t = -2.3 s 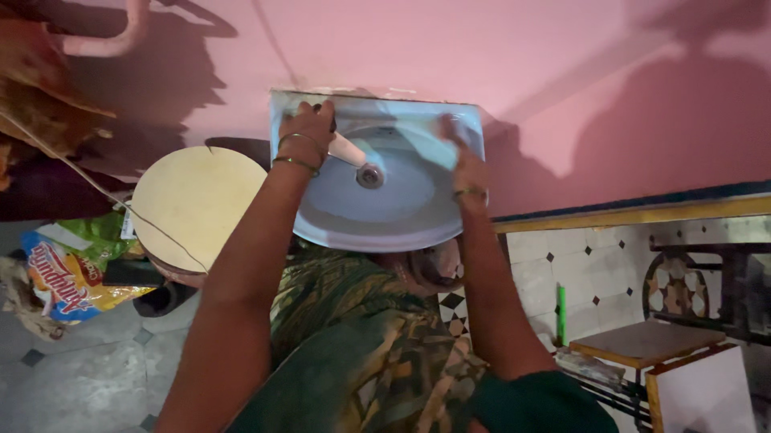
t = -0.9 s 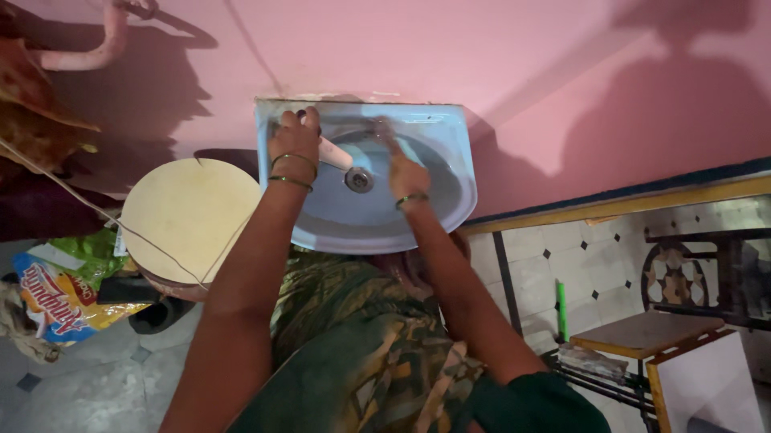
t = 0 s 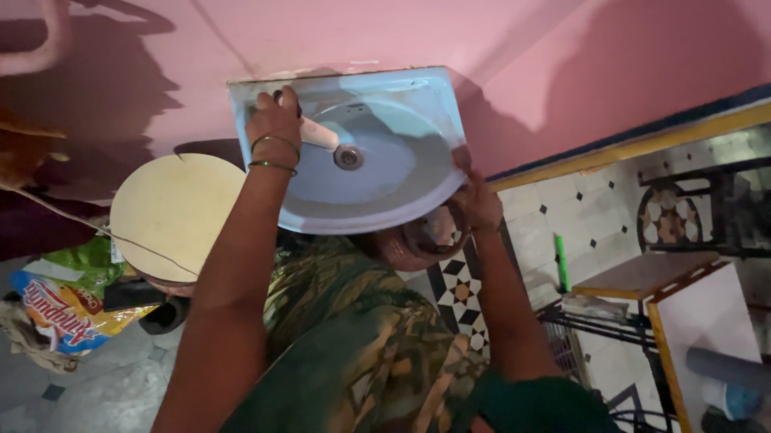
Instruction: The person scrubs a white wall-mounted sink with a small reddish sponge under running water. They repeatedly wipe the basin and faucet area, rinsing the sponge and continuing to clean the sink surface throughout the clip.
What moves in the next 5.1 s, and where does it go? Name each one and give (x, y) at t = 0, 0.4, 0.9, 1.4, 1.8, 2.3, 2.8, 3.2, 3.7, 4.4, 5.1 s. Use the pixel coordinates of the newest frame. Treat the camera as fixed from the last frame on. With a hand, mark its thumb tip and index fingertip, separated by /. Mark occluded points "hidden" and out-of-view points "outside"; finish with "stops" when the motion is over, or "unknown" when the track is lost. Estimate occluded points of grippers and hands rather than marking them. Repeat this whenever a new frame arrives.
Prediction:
small reddish scrub brush: (465, 165) (406, 205) (362, 214) (307, 185) (428, 188) (375, 193) (332, 195) (383, 166) (402, 150) (412, 167) (396, 165)
left hand: (300, 122)/(285, 88) (306, 119)/(291, 84) (316, 118)/(304, 89) (323, 117)/(309, 95) (323, 117)/(307, 94) (322, 116)/(302, 92) (307, 113)/(301, 97) (297, 112)/(292, 96) (292, 129)/(282, 95) (297, 121)/(275, 92) (298, 123)/(280, 99)
right hand: (466, 188)/(474, 168) (417, 226)/(415, 206) (378, 234)/(377, 214) (328, 203)/(318, 181) (431, 203)/(429, 194) (391, 194)/(375, 194) (355, 192)/(344, 194) (379, 167)/(380, 169) (416, 156)/(405, 150) (394, 171)/(408, 173) (407, 168)/(399, 165)

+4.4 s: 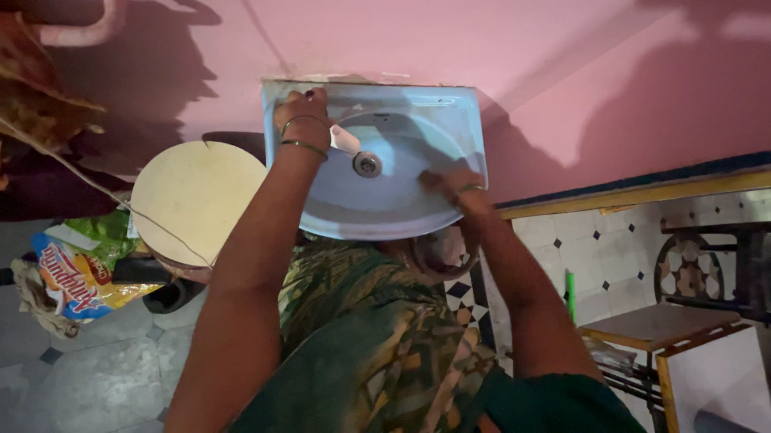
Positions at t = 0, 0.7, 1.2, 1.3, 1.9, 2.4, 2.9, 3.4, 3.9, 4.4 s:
small reddish scrub brush: (434, 182) (419, 177) (414, 171) (423, 164) (337, 169) (410, 180) (426, 167) (349, 185) (364, 166) (435, 170)
right hand: (417, 183)/(429, 187) (429, 181)/(421, 178) (430, 179)/(413, 171) (441, 171)/(428, 162) (370, 189)/(355, 168) (423, 187)/(414, 181) (438, 177)/(432, 177) (377, 193)/(359, 188) (370, 173)/(363, 167) (446, 179)/(444, 177)

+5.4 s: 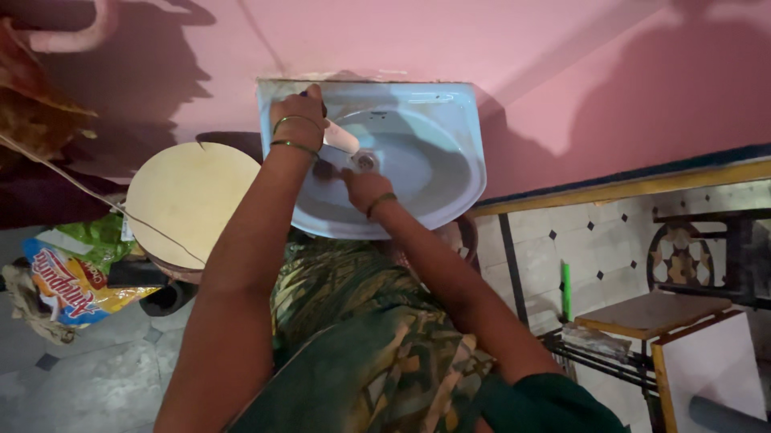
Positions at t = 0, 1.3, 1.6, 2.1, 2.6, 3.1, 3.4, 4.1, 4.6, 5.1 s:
small reddish scrub brush: (331, 172) (379, 175) (376, 161) (337, 188) (453, 191) (460, 202) (389, 217) (349, 203) (434, 186) (435, 176)
left hand: (327, 122)/(310, 98) (326, 120)/(320, 96) (325, 118)/(320, 100) (339, 125)/(328, 100) (351, 127)/(339, 102) (359, 128)/(348, 102) (361, 129)/(348, 105) (353, 124)/(343, 102) (349, 121)/(337, 99) (341, 119)/(326, 93)
right hand: (351, 179)/(347, 177) (393, 181)/(381, 179) (393, 170)/(387, 162) (361, 197)/(354, 190) (461, 197)/(463, 197) (466, 255)/(471, 208) (409, 241)/(403, 223) (378, 216)/(367, 204) (427, 184)/(430, 190) (439, 179)/(435, 176)

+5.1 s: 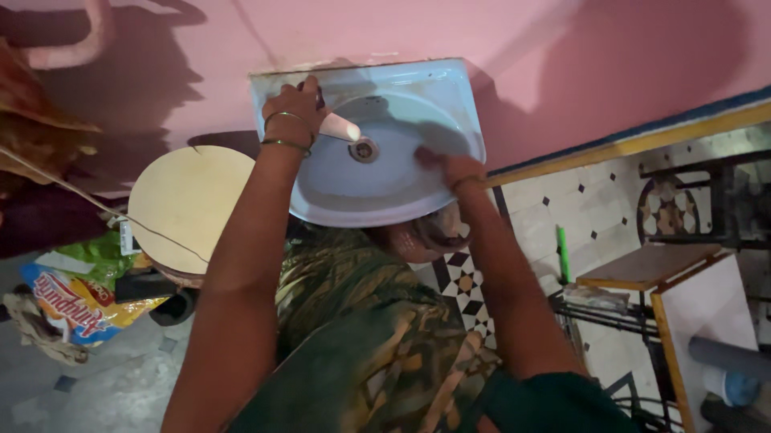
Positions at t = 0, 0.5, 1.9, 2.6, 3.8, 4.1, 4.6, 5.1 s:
small reddish scrub brush: (430, 159) (337, 189) (309, 174) (403, 144) (378, 191) (438, 153) (329, 105) (452, 92)
left hand: (328, 110)/(310, 85) (322, 109)/(301, 88) (310, 110)/(290, 91) (309, 110)/(289, 90) (318, 109)/(298, 90) (320, 109)/(301, 90) (320, 110)/(295, 88) (311, 118)/(284, 78)
right hand: (434, 162)/(430, 160) (364, 190)/(350, 187) (330, 186)/(323, 184) (418, 144)/(400, 137) (402, 189)/(391, 186) (460, 159)/(443, 152) (365, 132)/(353, 111) (464, 121)/(465, 106)

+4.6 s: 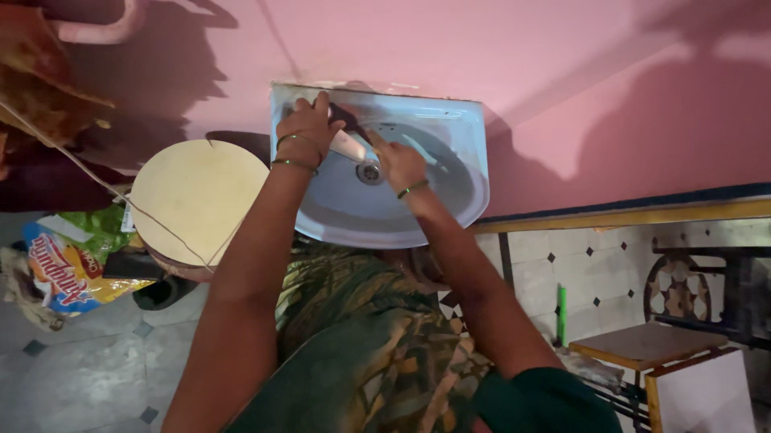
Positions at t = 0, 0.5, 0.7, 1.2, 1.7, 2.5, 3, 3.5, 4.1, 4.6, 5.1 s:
small reddish scrub brush: (351, 123) (468, 132) (403, 114) (459, 111) (418, 128) (407, 236) (382, 197) (348, 206) (357, 198) (417, 176) (442, 178)
left hand: (342, 126)/(322, 102) (333, 132)/(315, 91) (269, 178)/(261, 145) (265, 226)/(257, 201) (318, 218)/(314, 187) (354, 130)/(359, 109) (357, 122)/(354, 103) (360, 129)/(361, 117) (351, 124)/(351, 116) (351, 124)/(347, 119) (347, 123)/(332, 103)
right hand: (380, 153)/(372, 132) (475, 160)/(478, 146) (422, 147)/(423, 129) (463, 140)/(462, 126) (430, 155)/(428, 138) (426, 271)/(429, 256) (402, 210)/(396, 202) (388, 214)/(375, 205) (387, 209)/(373, 199) (428, 191)/(419, 186) (442, 184)/(446, 183)

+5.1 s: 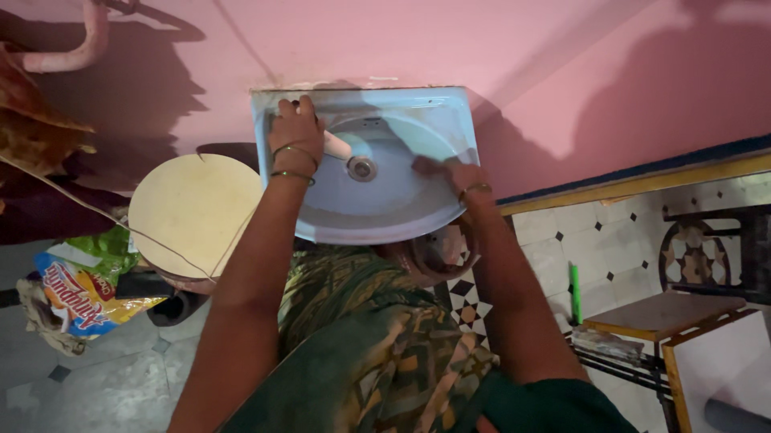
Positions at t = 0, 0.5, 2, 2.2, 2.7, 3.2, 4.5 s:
small reddish scrub brush: (429, 166) (356, 172) (455, 120) (435, 121) (337, 104) (412, 113) (465, 127)
right hand: (430, 172)/(434, 171) (371, 175)/(362, 171) (457, 139)/(452, 126) (444, 143)/(441, 128) (372, 133)/(363, 111) (424, 146)/(422, 129) (473, 152)/(472, 139)

